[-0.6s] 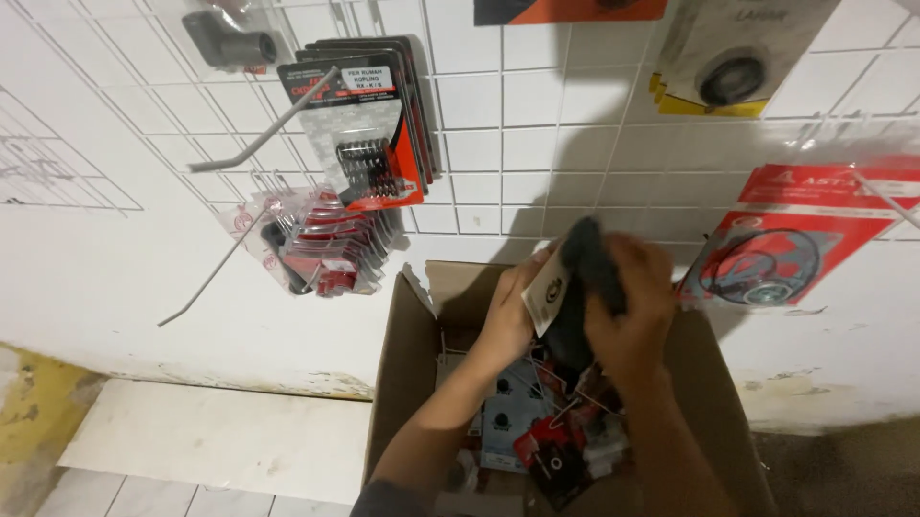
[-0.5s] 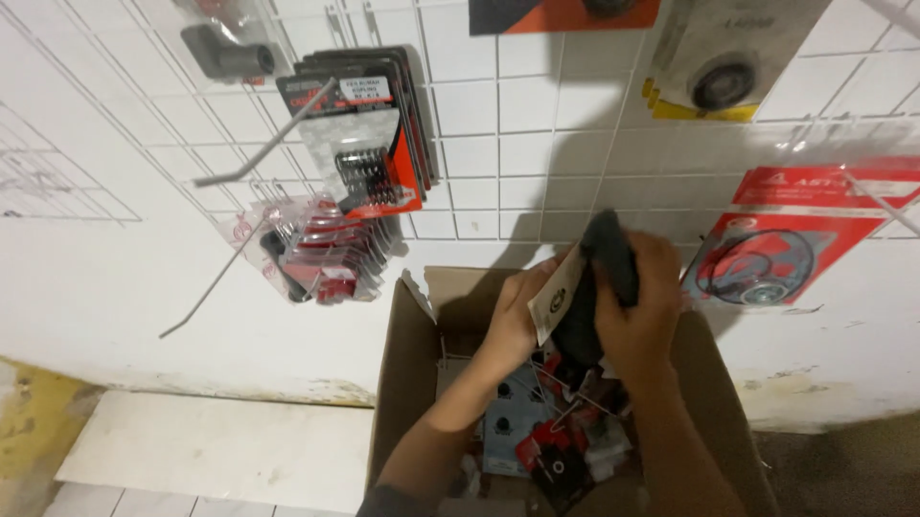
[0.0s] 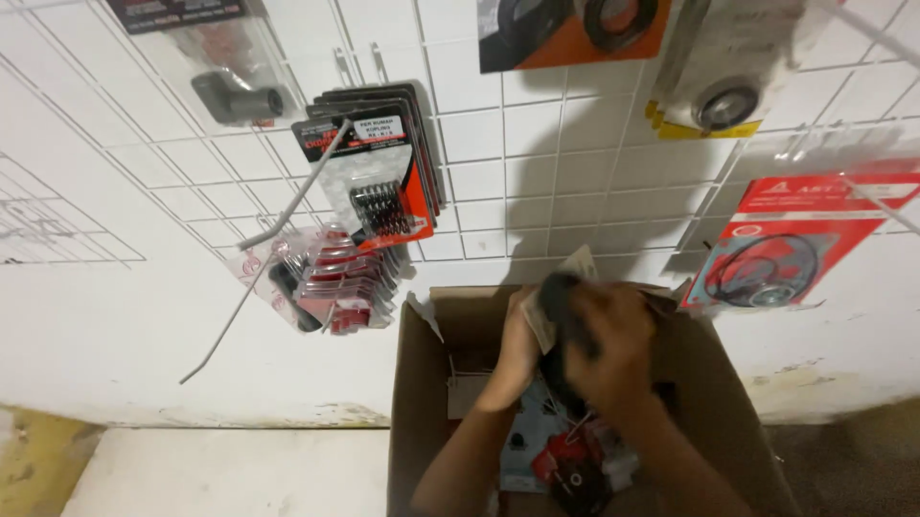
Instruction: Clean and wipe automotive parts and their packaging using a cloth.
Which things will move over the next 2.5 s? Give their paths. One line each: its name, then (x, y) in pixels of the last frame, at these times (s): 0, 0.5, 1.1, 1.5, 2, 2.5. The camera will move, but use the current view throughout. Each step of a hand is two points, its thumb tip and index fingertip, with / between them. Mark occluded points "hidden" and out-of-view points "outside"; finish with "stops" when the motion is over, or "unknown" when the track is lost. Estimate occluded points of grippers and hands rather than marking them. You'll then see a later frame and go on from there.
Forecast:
dark gray cloth: (563, 327) (553, 347) (605, 314) (593, 326) (561, 346) (614, 316)
white and yellow bearing package: (555, 294) (568, 289) (562, 292) (557, 303) (580, 303) (568, 321)
left hand: (555, 301)/(563, 284) (521, 287)/(542, 281) (525, 289)/(544, 283) (518, 284)/(541, 281) (575, 284)/(595, 291) (596, 305)/(599, 285)
right hand: (566, 328)/(567, 300) (557, 355)/(544, 322) (614, 319)/(606, 289) (607, 341)/(591, 310) (573, 353)/(551, 331) (621, 313)/(620, 290)

